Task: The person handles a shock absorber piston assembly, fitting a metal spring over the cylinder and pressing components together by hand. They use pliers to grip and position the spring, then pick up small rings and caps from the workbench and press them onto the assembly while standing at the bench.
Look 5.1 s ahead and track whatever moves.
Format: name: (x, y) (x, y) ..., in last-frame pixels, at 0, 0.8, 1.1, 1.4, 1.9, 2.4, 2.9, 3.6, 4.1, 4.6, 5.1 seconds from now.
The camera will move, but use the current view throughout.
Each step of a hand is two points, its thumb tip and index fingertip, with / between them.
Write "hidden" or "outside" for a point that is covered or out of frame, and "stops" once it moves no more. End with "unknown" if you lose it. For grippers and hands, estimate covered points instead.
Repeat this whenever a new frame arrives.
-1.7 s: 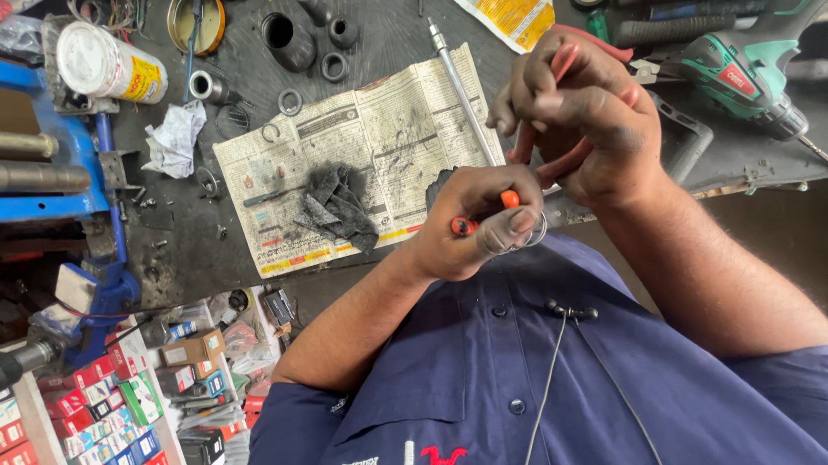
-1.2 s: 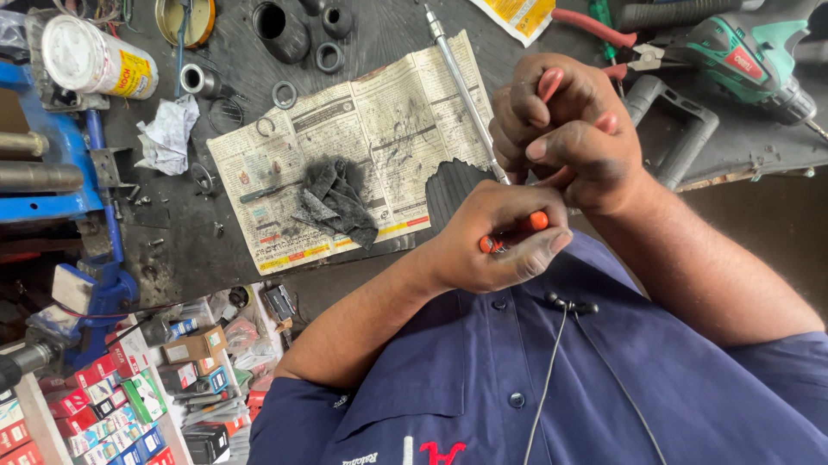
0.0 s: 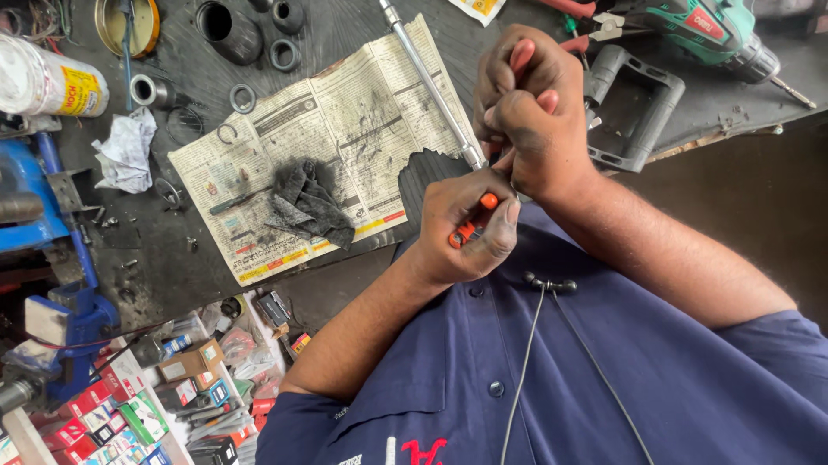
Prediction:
metal coil spring: (515, 194) (495, 201) (486, 185) (485, 189) (481, 171) (385, 219) (282, 352) outside (77, 443) outside outside
small orange-handled pliers: (475, 220) (420, 225) (371, 192) (415, 137) (435, 131) (435, 131) (435, 131) hidden hidden hidden hidden
large red-handled pliers: (524, 116) (526, 129) (552, 116) (562, 117) (595, 68) (520, 53) hidden hidden hidden hidden hidden
left hand: (515, 205)/(508, 211) (435, 232)/(458, 224) (306, 167)/(362, 161) (454, 141)/(440, 99) (491, 203)/(486, 147) (413, 259)/(363, 218) (315, 371)/(256, 382) (214, 463)/(188, 430) (118, 446)/(53, 443) outside outside
right hand: (501, 109)/(510, 94) (541, 98)/(552, 67) (582, 76)/(594, 54) (599, 79)/(610, 49) outside (583, 39)/outside (299, 374)/(271, 312) outside (99, 457)/(45, 428) outside outside

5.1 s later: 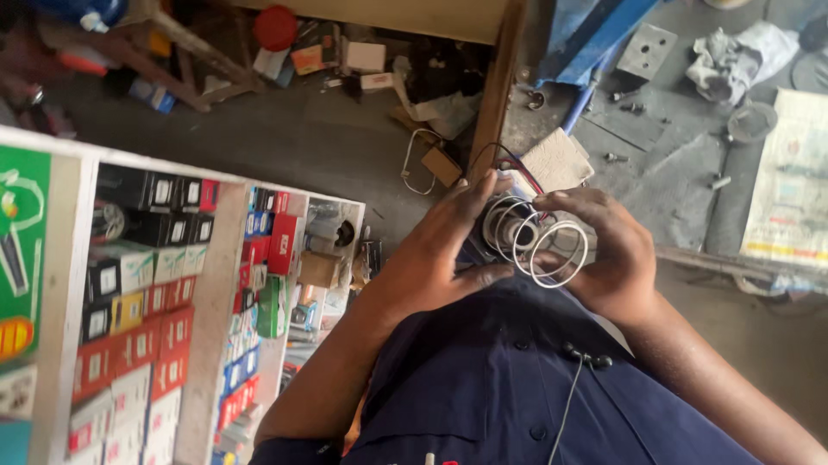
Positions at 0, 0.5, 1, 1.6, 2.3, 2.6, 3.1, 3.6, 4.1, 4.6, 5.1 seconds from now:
metal coil spring: (533, 240) (521, 241) (528, 251) (521, 243) (520, 239) (521, 242) (519, 241) (512, 240) stops
left hand: (511, 276)/(492, 174) (510, 283)/(517, 194) (511, 299)/(536, 215) (486, 242)/(501, 203) (502, 261)/(516, 204) (503, 269)/(517, 210) (503, 267)/(513, 214) stops
right hand: (529, 257)/(550, 198) (514, 284)/(555, 202) (522, 261)/(544, 217) (512, 280)/(542, 208) (505, 270)/(541, 204) (502, 272)/(544, 212) (505, 270)/(529, 216) (501, 267)/(521, 219) (497, 267)/(522, 216) (499, 265)/(530, 225) (496, 263)/(528, 230)

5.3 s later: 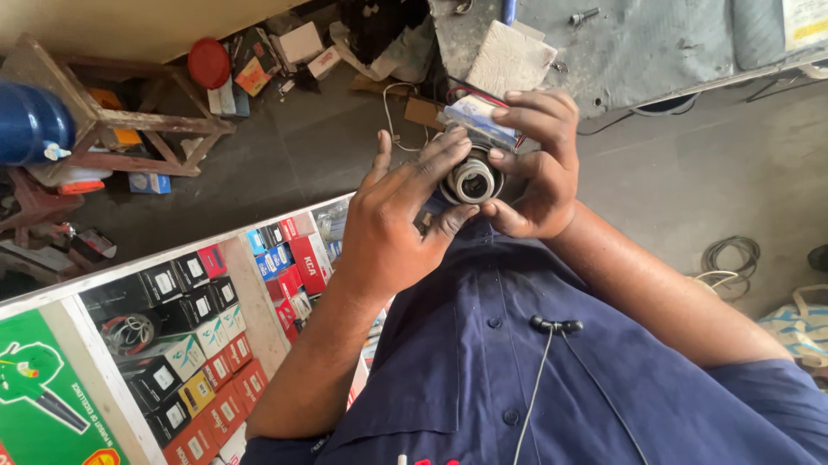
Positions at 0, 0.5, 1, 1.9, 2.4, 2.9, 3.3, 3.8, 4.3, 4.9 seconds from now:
small metal locking pin: outside outside outside outside outside outside outside (693, 25) hidden hidden
left hand: (480, 209)/(464, 144) (466, 207)/(460, 152) (453, 191)/(467, 161) (448, 180)/(465, 146) (426, 191)/(451, 149) (565, 208)/(557, 172) (743, 1)/outside (697, 21)/(699, 0) outside outside
right hand: (480, 202)/(499, 158) (482, 205)/(500, 154) (486, 204)/(506, 152) (478, 194)/(492, 154) (476, 216)/(487, 159) (739, 3)/outside outside outside outside (824, 19)/(815, 16)

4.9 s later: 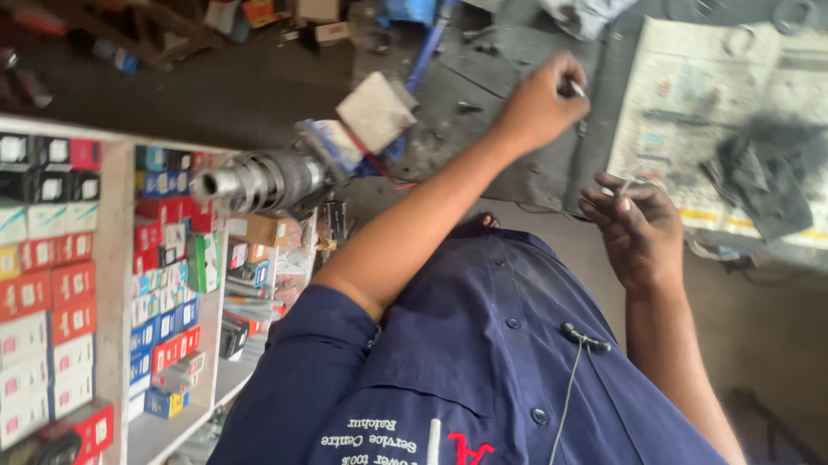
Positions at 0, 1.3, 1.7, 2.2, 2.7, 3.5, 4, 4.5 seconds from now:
large flat metal washer: (629, 189) (204, 186) (213, 189) (230, 190) (234, 185) (256, 181) (255, 186) (257, 189)
small metal locking pin: hidden hidden hidden hidden (246, 101) (258, 156) (241, 165) (246, 170)
left hand: (593, 93)/(592, 76) (211, 204)/(220, 147) (202, 201)/(218, 138) (233, 162)/(250, 132) (242, 109)/(255, 91) (249, 170)/(264, 150) (232, 173)/(247, 156) (241, 165)/(249, 154)
right hand: (623, 202)/(623, 197) (217, 203)/(268, 166) (233, 218)/(268, 162) (251, 202)/(282, 169) (229, 200)/(296, 173) (247, 198)/(300, 185) (243, 201)/(291, 180) (244, 198)/(287, 184)

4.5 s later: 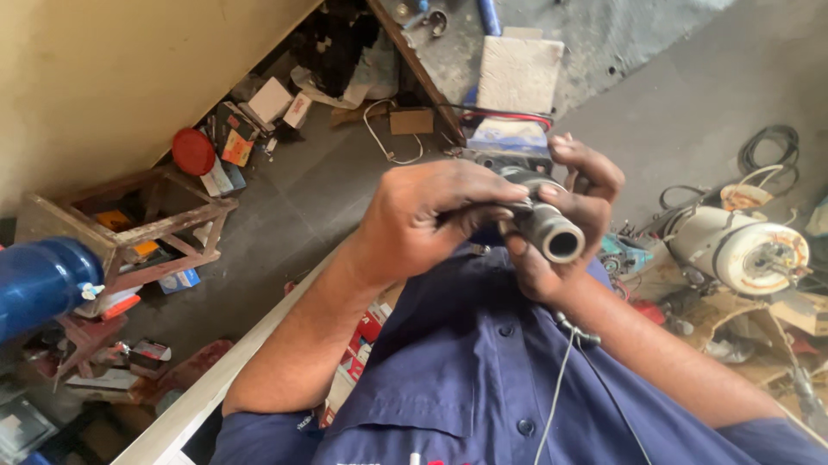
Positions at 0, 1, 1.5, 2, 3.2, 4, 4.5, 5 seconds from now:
large flat metal washer: (537, 217) (528, 206) (530, 207) (523, 205) (531, 198) (531, 201) (526, 203) (538, 205)
small metal locking pin: hidden hidden hidden hidden hidden (431, 168) (468, 194) (489, 205)
left hand: (503, 210)/(517, 187) (514, 247)/(502, 167) (525, 243)/(504, 164) (528, 240)/(477, 177) (407, 206)/(395, 179) (442, 162)/(458, 152) (477, 204)/(475, 181) (501, 213)/(491, 190)
right hand: (514, 242)/(548, 189) (518, 243)/(538, 175) (523, 248)/(526, 182) (523, 247)/(522, 182) (534, 236)/(530, 170) (528, 240)/(539, 174) (520, 238)/(532, 181) (534, 245)/(536, 182)

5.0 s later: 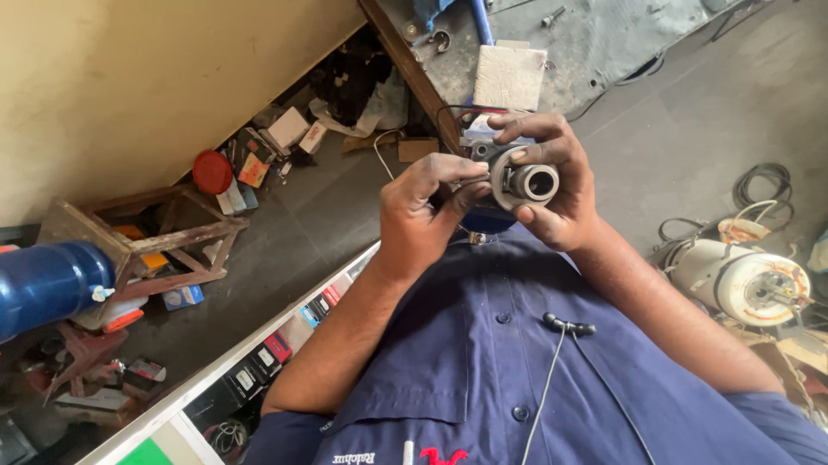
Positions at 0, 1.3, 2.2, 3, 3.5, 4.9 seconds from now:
small metal locking pin: (476, 180) (494, 184) (452, 149) (499, 168) (499, 160) hidden
left hand: (487, 188)/(477, 166) (483, 202)/(490, 168) (452, 155)/(457, 147) (482, 177)/(500, 146) (485, 160)/(498, 143) (500, 190)/(501, 150)
right hand: (516, 214)/(518, 159) (521, 217)/(534, 136) (520, 220)/(536, 141) (489, 208)/(544, 152) (474, 198)/(528, 154) (496, 214)/(537, 154)

